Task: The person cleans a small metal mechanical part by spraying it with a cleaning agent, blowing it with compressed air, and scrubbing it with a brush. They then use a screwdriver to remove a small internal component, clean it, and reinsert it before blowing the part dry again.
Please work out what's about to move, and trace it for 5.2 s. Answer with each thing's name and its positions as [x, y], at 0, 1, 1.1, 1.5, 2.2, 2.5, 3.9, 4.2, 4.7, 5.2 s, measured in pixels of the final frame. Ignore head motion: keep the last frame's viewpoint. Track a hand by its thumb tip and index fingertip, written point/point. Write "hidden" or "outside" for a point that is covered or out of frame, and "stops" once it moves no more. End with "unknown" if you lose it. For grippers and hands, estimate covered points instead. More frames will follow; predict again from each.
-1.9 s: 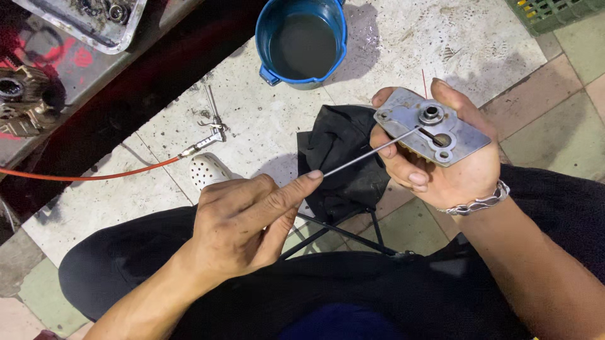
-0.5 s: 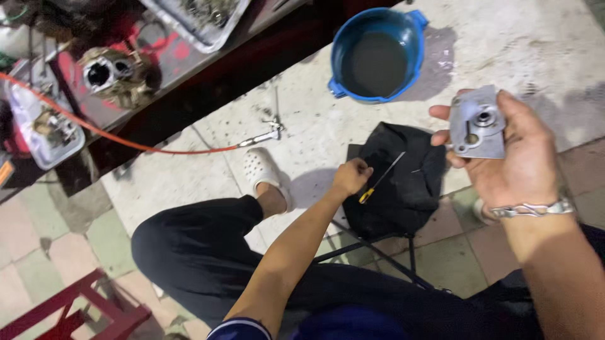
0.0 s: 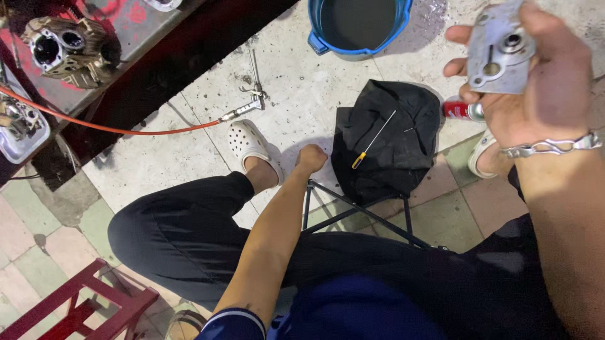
finned metal engine cover plate: [500, 51] [421, 78] [421, 80] [413, 72] [413, 67] [405, 81] [435, 103] [411, 118] [383, 142] [389, 145]
yellow-handled screwdriver: [373, 141] [373, 141] [375, 137] [365, 133] [373, 142] [363, 126] [379, 139] [342, 133] [358, 109] [366, 120]
left hand: [326, 154]/[323, 151] [354, 154]/[348, 155] [362, 166]/[357, 162] [360, 158]/[355, 158] [361, 168]/[358, 155] [367, 146]/[356, 162] [334, 182]/[362, 147] [346, 155]/[346, 122] [366, 161]/[364, 127] [368, 163]/[367, 142]
right hand: [534, 16]/[485, 19] [426, 47]/[405, 50] [423, 51]/[401, 54] [421, 53]/[396, 54] [402, 84]/[412, 45] [397, 99]/[410, 59] [527, 52]/[445, 64] [487, 82]/[425, 75] [427, 113]/[386, 107] [439, 120]/[395, 111]

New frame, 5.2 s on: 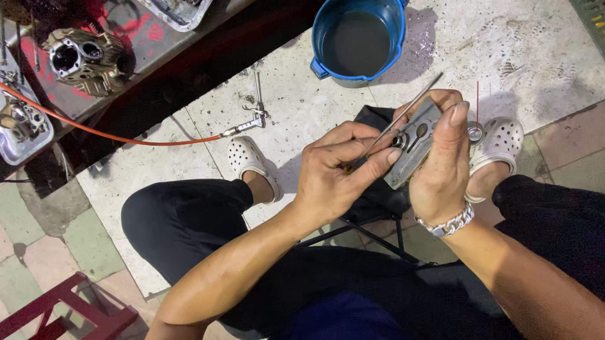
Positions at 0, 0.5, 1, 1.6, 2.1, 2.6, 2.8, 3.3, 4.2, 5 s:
finned metal engine cover plate: [414, 143] [411, 143] [412, 145] [402, 147] [397, 153] [390, 156] [388, 156] [392, 153] [387, 164] [397, 159]
yellow-handled screwdriver: [391, 124] [393, 122] [385, 117] [378, 121] [372, 109] [372, 112] [373, 110] [377, 133] [356, 101] [384, 130]
left hand: [394, 159]/[392, 143] [393, 158]/[392, 144] [390, 159]/[391, 136] [377, 154]/[378, 124] [377, 155]/[380, 129] [375, 155]/[381, 129] [374, 154]/[381, 130] [368, 156]/[369, 141] [370, 156]/[374, 146] [371, 174]/[377, 151]
right hand: [463, 115]/[416, 118] [455, 119]/[414, 124] [423, 172]/[420, 111] [371, 177]/[399, 111] [366, 177]/[394, 126] [360, 163]/[386, 127] [361, 167]/[386, 128] [373, 188]/[399, 119] [362, 183]/[384, 138] [421, 152]/[384, 135]

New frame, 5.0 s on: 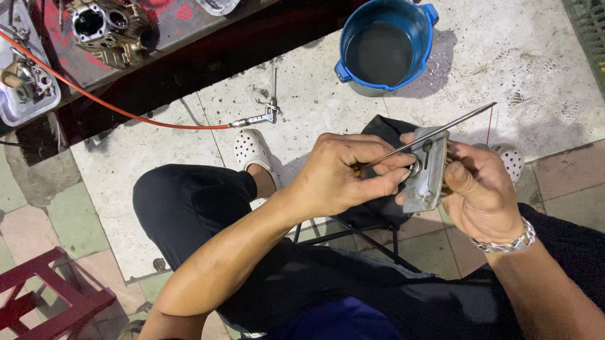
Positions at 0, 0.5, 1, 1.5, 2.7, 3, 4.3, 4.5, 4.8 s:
finned metal engine cover plate: [425, 170] [426, 165] [421, 174] [415, 175] [425, 173] [426, 172] [427, 157] [426, 158] [421, 159]
yellow-handled screwdriver: [421, 139] [399, 114] [383, 109] [375, 117] [385, 116] [382, 114] [385, 111] [393, 111] [385, 113]
left hand: [401, 180]/[409, 159] [398, 173]/[405, 156] [398, 168]/[405, 159] [398, 164]/[402, 162] [407, 172]/[416, 149] [406, 172]/[416, 148] [406, 170]/[413, 146] [407, 171]/[412, 149] [402, 167]/[408, 151]
right hand: [455, 166]/[413, 145] [415, 193]/[436, 131] [406, 187]/[423, 158] [407, 209]/[402, 195] [395, 189]/[433, 151] [400, 182]/[434, 150] [448, 164]/[422, 143] [450, 163]/[421, 141] [421, 180]/[421, 138]

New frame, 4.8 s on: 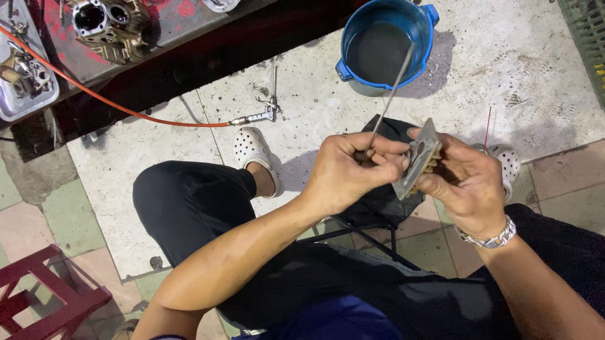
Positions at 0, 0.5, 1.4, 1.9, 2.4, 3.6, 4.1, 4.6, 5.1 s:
finned metal engine cover plate: [419, 159] [415, 163] [405, 163] [403, 156] [399, 160] [416, 150] [424, 160] [419, 165] [419, 159]
yellow-handled screwdriver: [384, 113] [379, 113] [374, 118] [370, 116] [369, 112] [381, 126] [419, 132] [412, 131] [391, 104]
left hand: [400, 167]/[406, 151] [398, 166]/[395, 161] [393, 158]/[388, 159] [389, 156]/[389, 152] [389, 148]/[385, 152] [394, 165]/[396, 146] [401, 175]/[405, 156] [405, 175]/[398, 163] [401, 150]/[399, 139]
right hand: [418, 180]/[418, 138] [415, 183]/[410, 145] [401, 187]/[399, 139] [395, 183]/[399, 131] [389, 189]/[396, 133] [413, 174]/[416, 123] [459, 159]/[421, 148] [451, 155]/[410, 154] [451, 145]/[409, 151]

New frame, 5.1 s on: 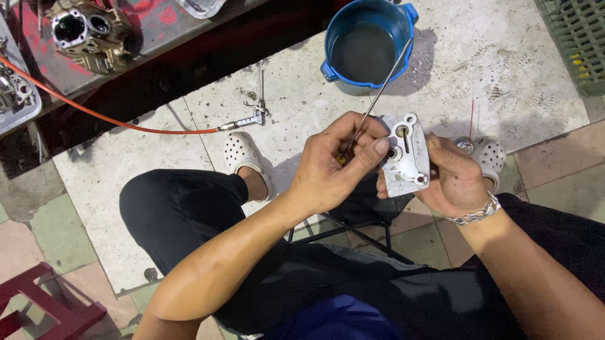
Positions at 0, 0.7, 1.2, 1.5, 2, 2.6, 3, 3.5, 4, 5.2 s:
finned metal engine cover plate: [405, 155] [415, 135] [444, 92] [443, 96] [432, 105] [420, 102] [373, 120] [353, 136] [357, 141] [355, 160]
yellow-handled screwdriver: [373, 103] [399, 129] [376, 151] [376, 168] stops
air blow gun with orange hose: [250, 120] [250, 120] [250, 120] [250, 120] [260, 123] [300, 156] [298, 161] [272, 170] [179, 337] [305, 319]
left hand: [385, 146]/[384, 136] [400, 179]/[396, 160] [373, 171]/[372, 171] [317, 146]/[311, 142] [265, 130]/[263, 106] [316, 166]/[314, 145] [307, 171]/[309, 146] [284, 151]/[284, 141] [182, 336]/[175, 303] [316, 312]/[304, 299]
right hand: [434, 140]/[395, 148] [436, 134]/[416, 112] [471, 85]/[445, 90] [468, 88]/[440, 85] [454, 97]/[423, 98] [434, 85]/[412, 88] [377, 101]/[365, 101] [356, 119]/[341, 119] [363, 117]/[342, 120] [372, 137]/[342, 140]

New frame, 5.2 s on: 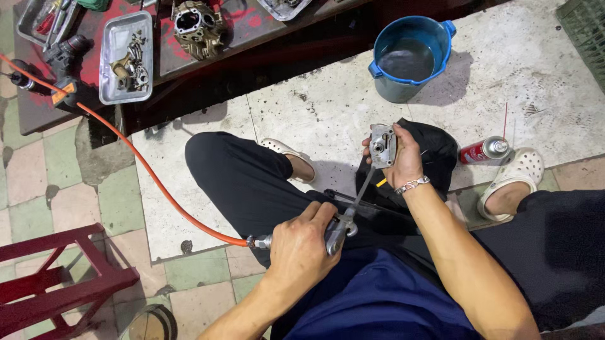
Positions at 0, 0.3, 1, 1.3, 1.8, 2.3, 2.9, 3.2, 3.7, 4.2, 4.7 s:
finned metal engine cover plate: [382, 145] [374, 154] [368, 155] [368, 155] [363, 158] [360, 159] [363, 161] [370, 156] [380, 152] [369, 156] [367, 156]
air blow gun with orange hose: [331, 236] [328, 230] [328, 224] [331, 226] [335, 228] [326, 217] [320, 214] [316, 217] [321, 229] stops
left hand: [340, 233]/[332, 218] [336, 226]/[327, 214] [333, 222]/[325, 207] [335, 225]/[326, 211] [341, 225]/[332, 214] [331, 213]/[322, 201] [327, 210]/[317, 200] [327, 213]/[317, 200] [335, 228]/[324, 215] [330, 218]/[317, 210] [334, 223]/[323, 210]
right hand: [398, 125]/[372, 128] [384, 131]/[362, 135] [377, 134]/[359, 139] [377, 132]/[358, 140] [376, 134]/[352, 143] [368, 140]/[349, 143] [371, 138]/[351, 145] [378, 133]/[364, 146] [384, 127]/[349, 137] [376, 133]/[344, 141] [371, 132]/[344, 141]

